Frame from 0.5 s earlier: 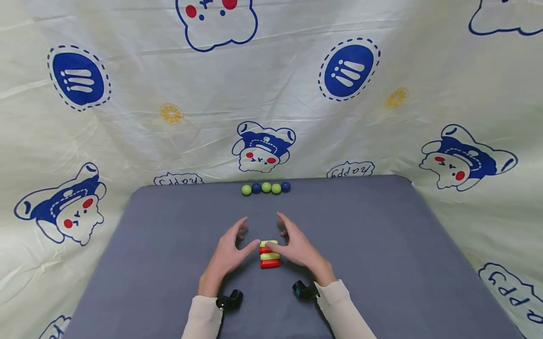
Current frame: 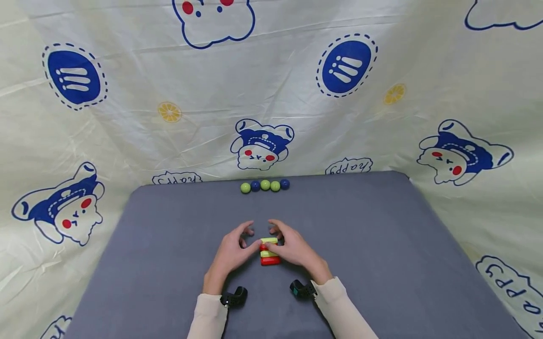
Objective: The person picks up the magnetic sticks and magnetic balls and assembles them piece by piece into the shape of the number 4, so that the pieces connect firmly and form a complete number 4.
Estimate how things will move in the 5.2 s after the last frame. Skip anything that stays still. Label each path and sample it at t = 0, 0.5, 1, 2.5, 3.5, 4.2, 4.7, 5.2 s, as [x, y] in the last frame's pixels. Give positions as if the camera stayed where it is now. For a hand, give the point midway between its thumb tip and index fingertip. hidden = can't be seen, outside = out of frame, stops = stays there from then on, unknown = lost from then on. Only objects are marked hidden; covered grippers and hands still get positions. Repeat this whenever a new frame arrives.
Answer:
light green magnetic stick: [269, 240] [269, 240] [268, 240] [267, 226] [267, 221] stops
left hand: [268, 230] [269, 235] [272, 237] [273, 227] [273, 222] [273, 222] [273, 222] [261, 208]

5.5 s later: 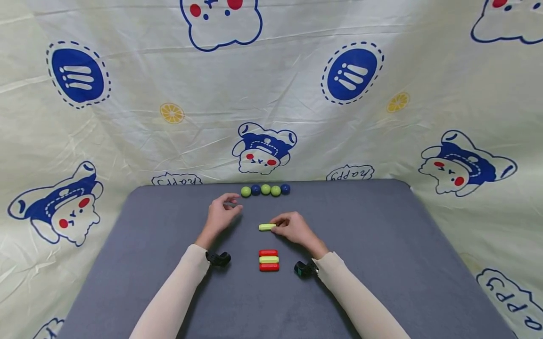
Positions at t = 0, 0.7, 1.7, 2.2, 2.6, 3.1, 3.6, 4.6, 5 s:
green magnetic ball: [245, 191] [245, 191] [246, 193] [248, 199] [245, 214] [247, 222] [251, 226] stops
left hand: [251, 200] [253, 191] [256, 192] [257, 198] [256, 212] [258, 220] [262, 225] stops

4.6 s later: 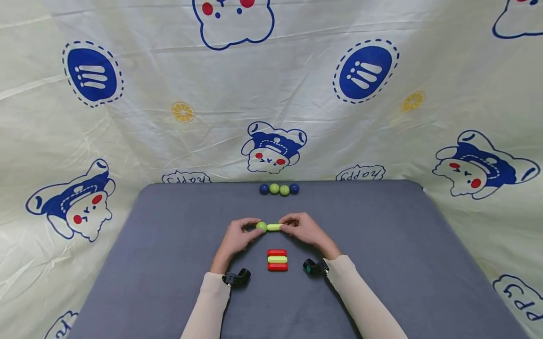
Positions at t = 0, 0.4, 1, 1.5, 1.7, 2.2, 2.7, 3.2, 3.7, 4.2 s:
blue magnetic ball: [294, 188] [294, 188] [294, 188] [294, 188] [294, 188] [294, 188] [294, 188] [295, 189] [297, 190] [298, 202]
right hand: [289, 224] [288, 224] [292, 215] [304, 198] [308, 190] [309, 183] [305, 184] [304, 185] [307, 188] [309, 200]

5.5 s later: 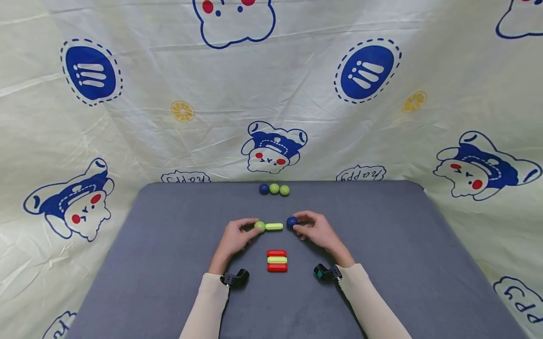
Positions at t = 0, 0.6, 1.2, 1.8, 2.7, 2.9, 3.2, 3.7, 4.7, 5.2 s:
light green magnetic stick: [274, 226] [274, 226] [275, 226] [274, 226] [273, 227] [272, 228] [272, 227] [271, 223] [266, 223] [264, 221]
green magnetic ball: [260, 226] [260, 227] [260, 227] [259, 227] [259, 227] [258, 227] [258, 225] [261, 215] stops
blue magnetic ball: [292, 222] [288, 225] [289, 225] [289, 225] [288, 226] [288, 228] [287, 228] [282, 232] [272, 235] [268, 235]
left hand: [271, 224] [271, 224] [271, 225] [271, 224] [269, 225] [267, 224] [264, 221] [277, 226] [283, 229] [280, 231]
right hand: [303, 222] [299, 224] [298, 224] [299, 223] [299, 226] [298, 227] [298, 227] [294, 231] [290, 235] [297, 237]

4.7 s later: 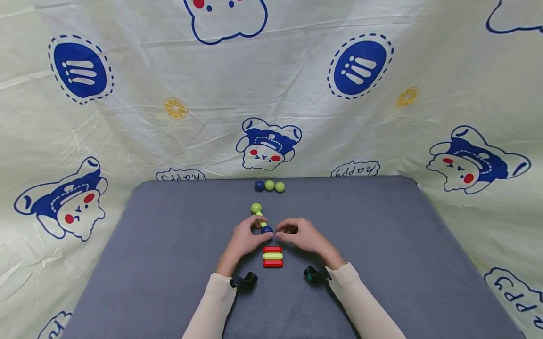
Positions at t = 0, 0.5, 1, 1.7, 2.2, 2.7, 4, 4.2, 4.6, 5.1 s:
red magnetic stick: [272, 250] [272, 250] [272, 250] [272, 250] [272, 250] [271, 249] [272, 246] [270, 241] [269, 232] [273, 230]
right hand: [285, 231] [293, 233] [293, 231] [283, 241] [282, 244] [282, 245] [282, 242] [282, 237] [283, 229] [286, 228]

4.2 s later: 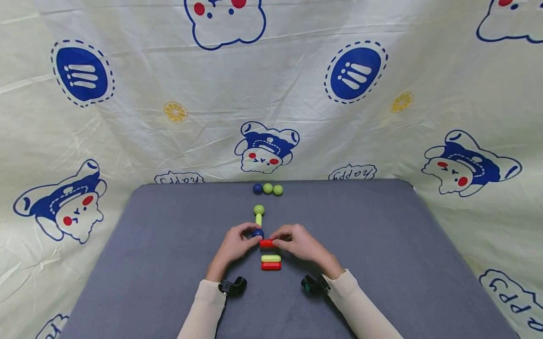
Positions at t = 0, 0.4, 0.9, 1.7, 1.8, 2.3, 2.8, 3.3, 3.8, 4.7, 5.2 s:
red magnetic stick: [268, 243] [268, 234] [271, 232] stops
right hand: [280, 240] [281, 231] [284, 230] [285, 232] [286, 232] [285, 232] [284, 233] [284, 230] [284, 229] [295, 204] [298, 190]

